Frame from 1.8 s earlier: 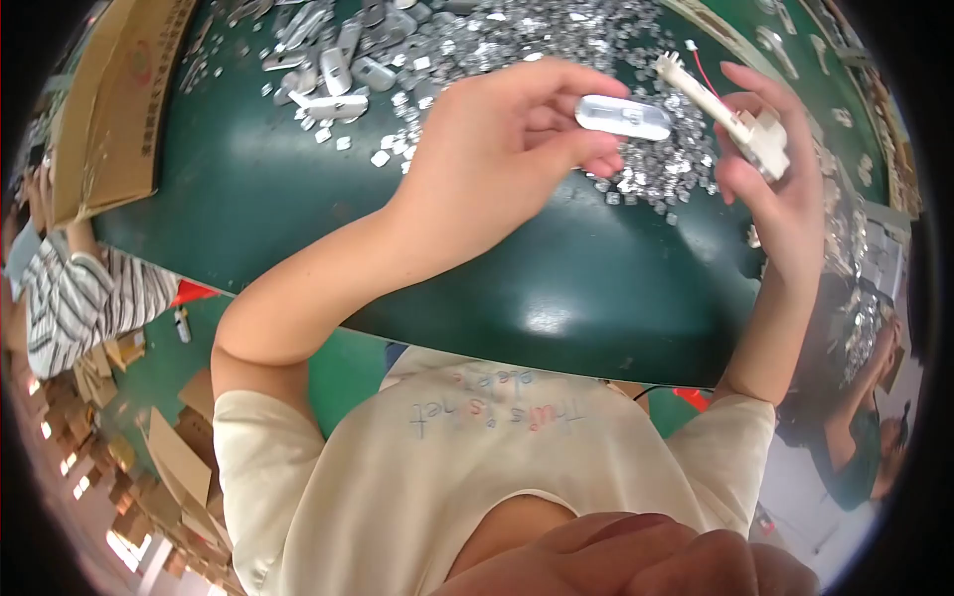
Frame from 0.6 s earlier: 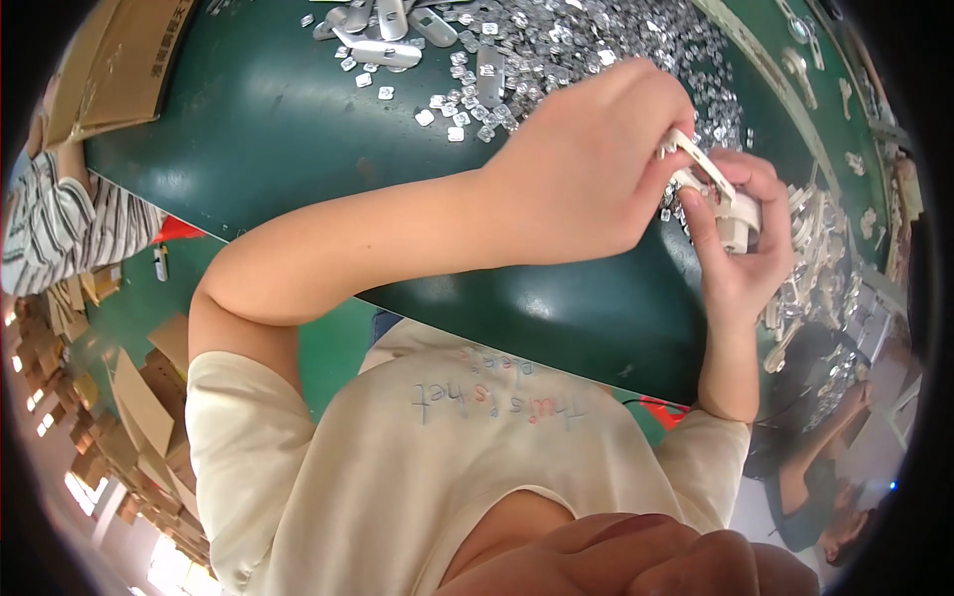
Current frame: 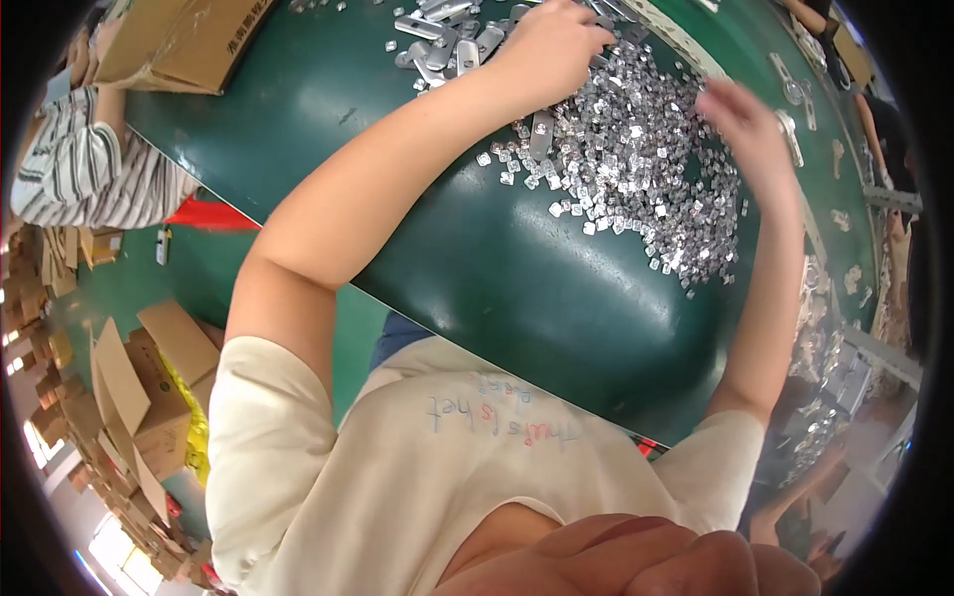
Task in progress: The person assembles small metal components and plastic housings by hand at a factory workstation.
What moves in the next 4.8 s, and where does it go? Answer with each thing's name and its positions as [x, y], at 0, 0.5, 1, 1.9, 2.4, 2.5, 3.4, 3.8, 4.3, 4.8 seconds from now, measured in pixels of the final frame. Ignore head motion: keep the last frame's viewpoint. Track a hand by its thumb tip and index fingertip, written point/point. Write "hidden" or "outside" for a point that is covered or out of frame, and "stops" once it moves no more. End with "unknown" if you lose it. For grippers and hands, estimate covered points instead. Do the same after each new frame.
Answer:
silver oval cover plate: hidden hidden [676, 162] [680, 169] [680, 158] [686, 161] [690, 191] hidden hidden hidden
white plastic housing with wires: hidden hidden hidden hidden [783, 86] [791, 140] [708, 203] [703, 191] hidden hidden
left hand: [592, 45]/[605, 31] [616, 49]/[616, 42] [666, 154]/[673, 147] [674, 180]/[674, 153] [670, 168]/[673, 145] [674, 175]/[679, 145] [679, 183]/[674, 167] [671, 164]/[670, 148] [538, 33]/[530, 28] [694, 156]/[701, 145]
right hand: [700, 103]/[700, 86] [705, 188]/[705, 173] [737, 206]/[730, 176] [716, 173]/[713, 136] [783, 78]/[815, 70] [793, 146]/[801, 113] [692, 217]/[716, 181] [682, 195]/[704, 181] [695, 159]/[707, 134] [727, 174]/[718, 164]

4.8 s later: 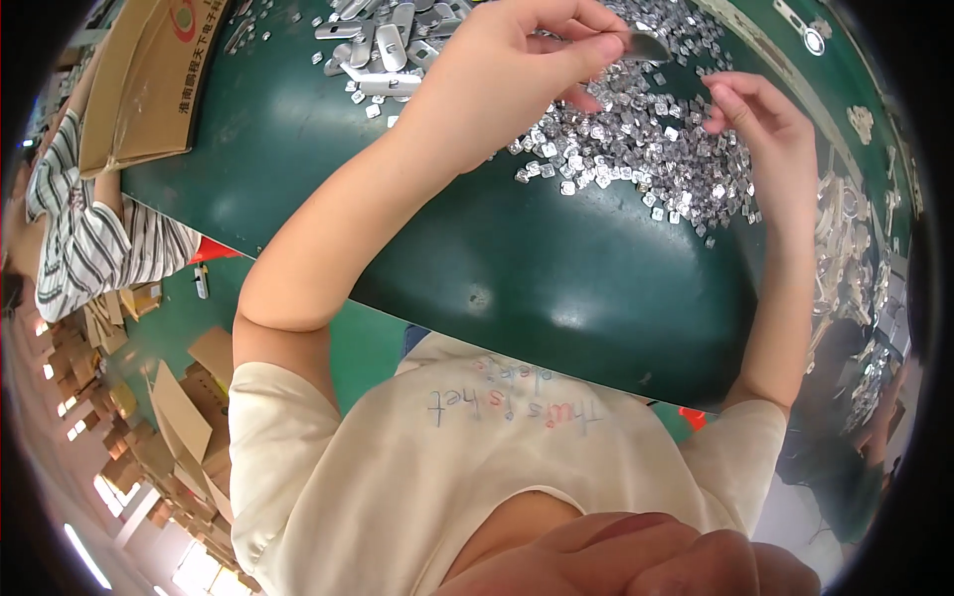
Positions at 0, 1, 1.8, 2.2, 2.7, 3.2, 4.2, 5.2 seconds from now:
silver oval cover plate: [634, 46] [644, 91] [665, 121] [658, 124] [648, 104] [665, 99] [676, 158] hidden
white plastic housing with wires: hidden hidden hidden hidden [821, 67] [816, 46] [704, 168] hidden
left hand: [641, 78]/[652, 62] [633, 107]/[651, 94] [626, 143]/[627, 103] [653, 151]/[669, 107] [634, 123]/[647, 87] [647, 119]/[655, 87] [662, 163]/[657, 130] unknown
right hand: [717, 91]/[705, 82] [733, 127]/[699, 94] [709, 136]/[704, 110] [682, 136]/[684, 106] [828, 79]/[829, 56] [813, 73]/[801, 40] [697, 189]/[706, 142] unknown

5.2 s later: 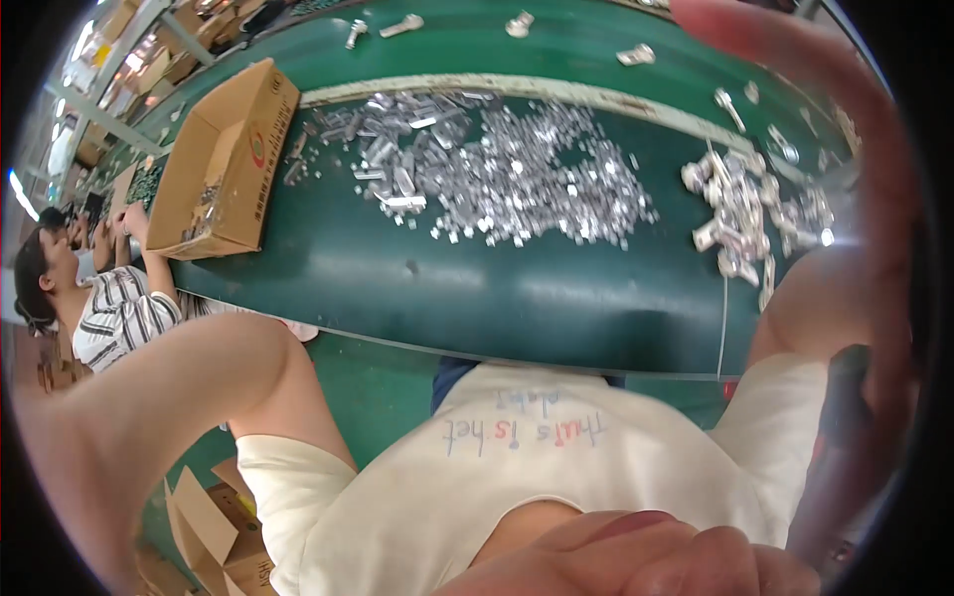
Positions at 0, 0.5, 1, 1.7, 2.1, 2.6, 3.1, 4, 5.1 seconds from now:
white plastic housing with wires: [637, 55] [637, 55] [637, 55] [637, 55] [610, 75] [693, 165] hidden hidden hidden
silver oval cover plate: hidden hidden hidden hidden hidden hidden hidden [521, 188] [574, 185]

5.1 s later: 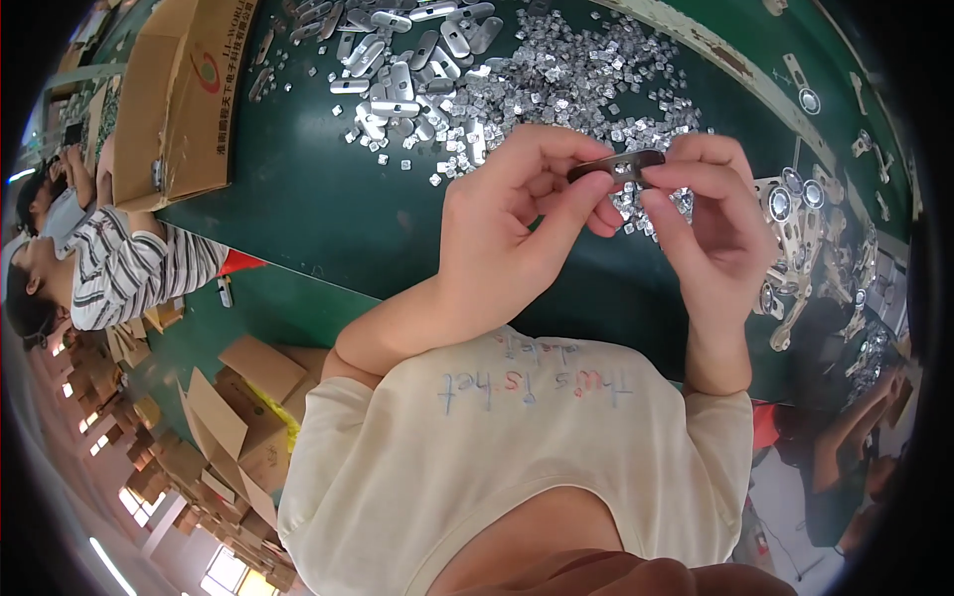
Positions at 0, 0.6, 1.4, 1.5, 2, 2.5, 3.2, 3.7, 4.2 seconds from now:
silver oval cover plate: [616, 165] [614, 178] [545, 153] [572, 157] [608, 208] hidden hidden hidden hidden
white plastic housing with wires: hidden hidden [751, 43] [734, 79] [626, 209] [623, 199] outside hidden hidden
silver oval cover plate: hidden hidden hidden hidden hidden hidden hidden [503, 100] [599, 163]
left hand: [597, 183]/[602, 148] [607, 200]/[625, 152] [534, 177]/[536, 133] [551, 183]/[559, 135] [577, 234]/[591, 168] [566, 193]/[575, 166] [400, 118]/[396, 105] [481, 106]/[487, 92] [583, 191]/[581, 134]
right hand: [653, 197]/[654, 171] [645, 181]/[655, 157] [763, 64]/[772, 41] [739, 114]/[740, 61] [630, 236]/[643, 185] [608, 220]/[628, 177] outside [633, 133]/[632, 125] [672, 204]/[668, 150]

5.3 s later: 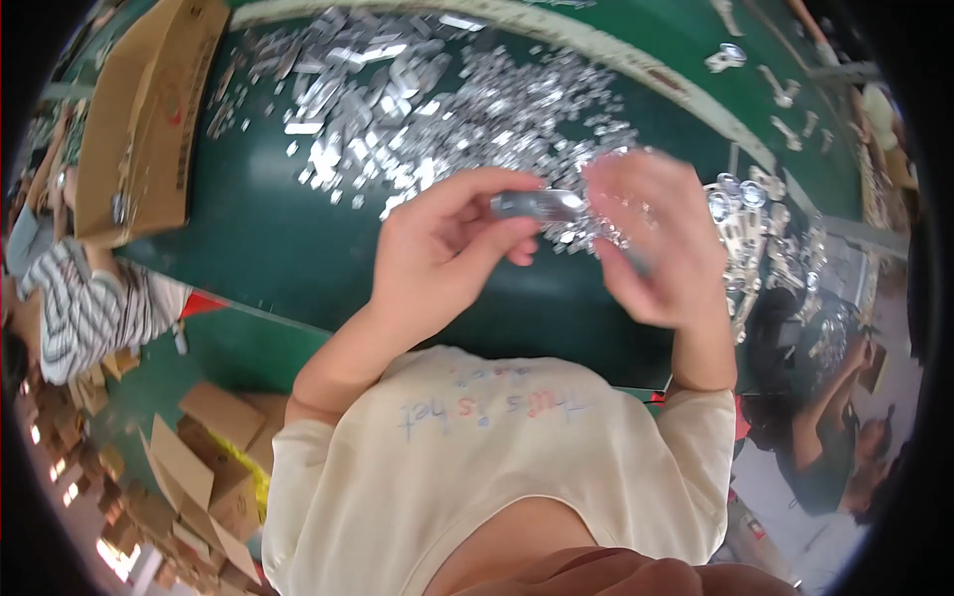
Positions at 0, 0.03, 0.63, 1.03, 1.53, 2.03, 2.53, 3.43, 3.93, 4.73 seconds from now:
silver oval cover plate: [537, 206] [527, 199] [484, 213] [547, 226] [566, 252] hidden hidden hidden hidden hidden
white plastic housing with wires: hidden hidden [695, 53] [623, 239] [587, 255] [578, 244] [544, 20] hidden hidden hidden
left hand: [526, 228]/[536, 184] [518, 222]/[525, 180] [472, 229]/[472, 191] [531, 246]/[541, 204] [539, 279]/[548, 224] [528, 237]/[526, 208] [399, 159]/[384, 139] [383, 155]/[361, 139] [372, 153]/[360, 133] [474, 180]/[493, 163]
right hand: [618, 208]/[610, 164] [632, 165]/[633, 112] [699, 46]/[689, 51] [618, 251]/[632, 204] [596, 263]/[585, 217] [561, 257]/[580, 222] [546, 24]/[541, 25] [576, 163]/[570, 147] [569, 163]/[560, 147] [590, 232]/[573, 194]

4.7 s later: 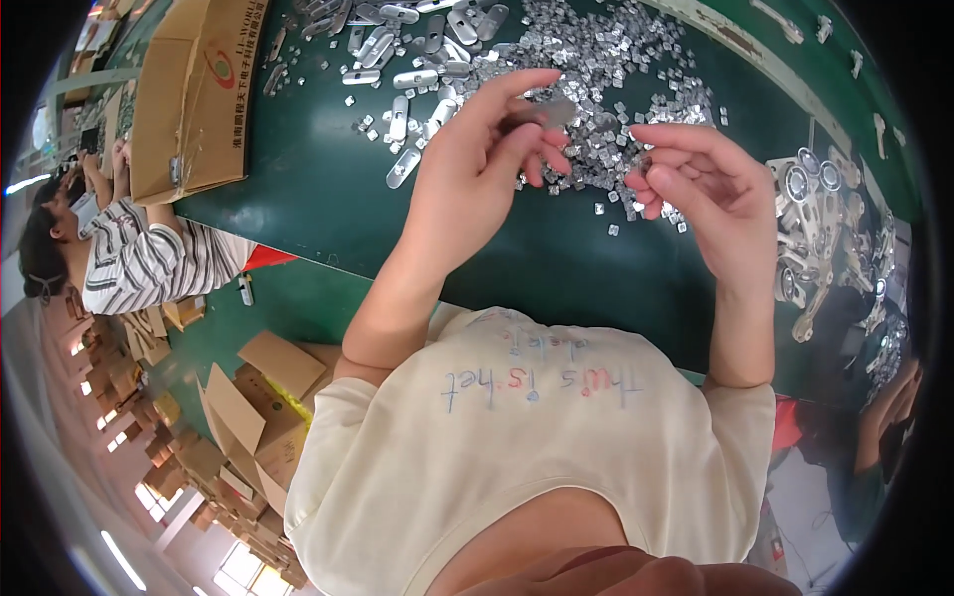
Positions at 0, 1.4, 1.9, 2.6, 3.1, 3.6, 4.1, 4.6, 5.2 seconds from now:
silver oval cover plate: [540, 115] [604, 158] [609, 162] [598, 174] [613, 175] [636, 200] hidden hidden hidden
white plastic housing with wires: hidden hidden hidden [805, 168] [685, 180] [654, 206] [642, 197] outside hidden
left hand: [532, 118]/[552, 102] [596, 182]/[604, 140] [594, 177]/[605, 150] [585, 188]/[596, 156] [597, 193]/[605, 154] [598, 217]/[619, 175] [597, 181]/[599, 161] [512, 90]/[456, 53] [470, 106]/[468, 86]
right hand: [657, 177]/[638, 134] [649, 177]/[643, 117] [780, 97]/[790, 84] [787, 200]/[802, 171] [693, 215]/[743, 164] [667, 223]/[666, 183] [634, 207]/[653, 179] outside [665, 158]/[664, 140]

